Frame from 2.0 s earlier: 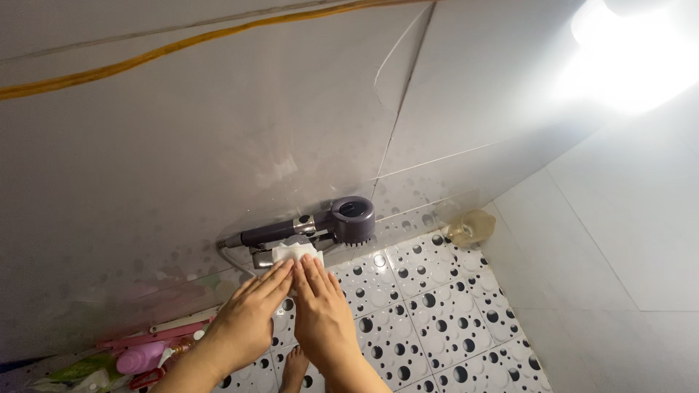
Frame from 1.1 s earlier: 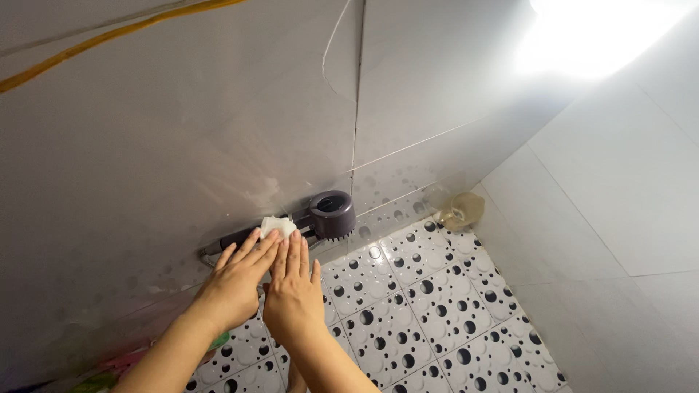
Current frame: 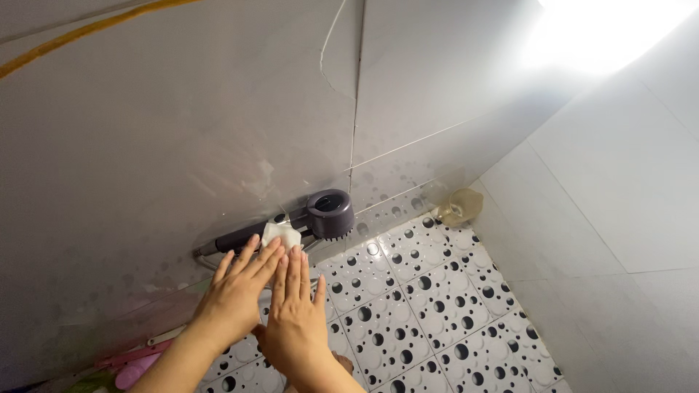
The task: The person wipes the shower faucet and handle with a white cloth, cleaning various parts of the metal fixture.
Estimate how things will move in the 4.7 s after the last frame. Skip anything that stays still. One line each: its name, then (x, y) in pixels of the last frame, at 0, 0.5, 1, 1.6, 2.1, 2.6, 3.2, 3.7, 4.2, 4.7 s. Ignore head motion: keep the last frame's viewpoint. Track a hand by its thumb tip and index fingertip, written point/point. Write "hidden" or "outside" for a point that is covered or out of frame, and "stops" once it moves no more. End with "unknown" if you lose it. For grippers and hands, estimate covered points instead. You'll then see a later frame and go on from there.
white cloth: (282, 236) (280, 251) (281, 249) (283, 243) (284, 238) (288, 236) (286, 235) (283, 252) (280, 235) (277, 234)
left hand: (247, 289)/(283, 245) (239, 310)/(282, 257) (234, 310)/(282, 253) (237, 305)/(281, 248) (246, 297)/(286, 241) (258, 284)/(288, 237) (251, 288)/(282, 236) (243, 311)/(280, 253) (239, 288)/(275, 237) (241, 293)/(273, 239)
right hand: (251, 329)/(288, 259) (243, 361)/(287, 276) (271, 370)/(288, 275) (274, 358)/(289, 272) (282, 348)/(290, 269) (288, 330)/(289, 261) (299, 308)/(289, 257) (296, 328)/(283, 278) (291, 302)/(281, 249) (277, 319)/(276, 260)

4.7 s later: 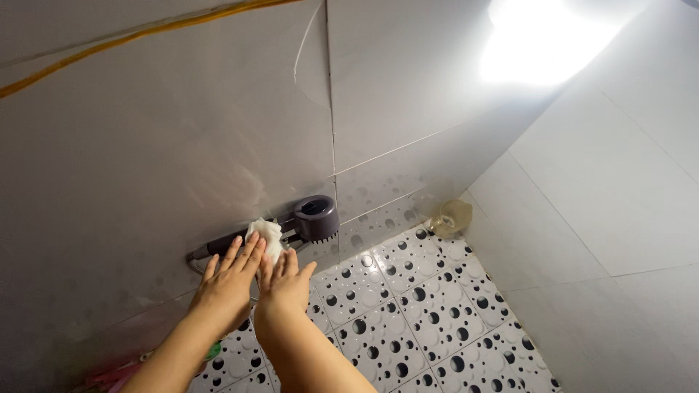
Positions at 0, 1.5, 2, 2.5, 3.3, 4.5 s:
white cloth: (266, 237) (269, 249) (267, 263) (264, 248) (259, 257) (265, 258)
left hand: (231, 293)/(262, 241) (226, 293)/(265, 246) (220, 299)/(264, 255) (219, 279)/(232, 252) (275, 314)/(265, 286) (276, 294)/(278, 283)
right hand: (266, 320)/(266, 263) (269, 319)/(267, 271) (259, 334)/(267, 283) (250, 322)/(254, 260) (267, 288)/(256, 261) (276, 277)/(264, 260)

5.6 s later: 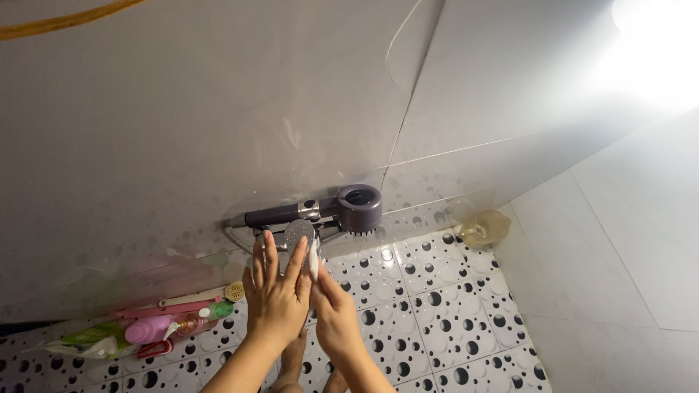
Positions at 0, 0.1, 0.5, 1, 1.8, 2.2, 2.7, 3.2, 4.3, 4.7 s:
white cloth: (315, 259) (316, 280) (315, 282) (303, 332) (322, 270) (330, 290) (327, 288) (326, 285) (365, 204) (365, 210)
right hand: (313, 288)/(311, 262) (310, 301)/(307, 274) (314, 298)/(310, 275) (311, 329)/(304, 309) (308, 311)/(320, 265) (307, 341)/(312, 298) (287, 332)/(284, 296) (302, 327)/(298, 304) (351, 230)/(379, 187) (352, 229)/(380, 190)

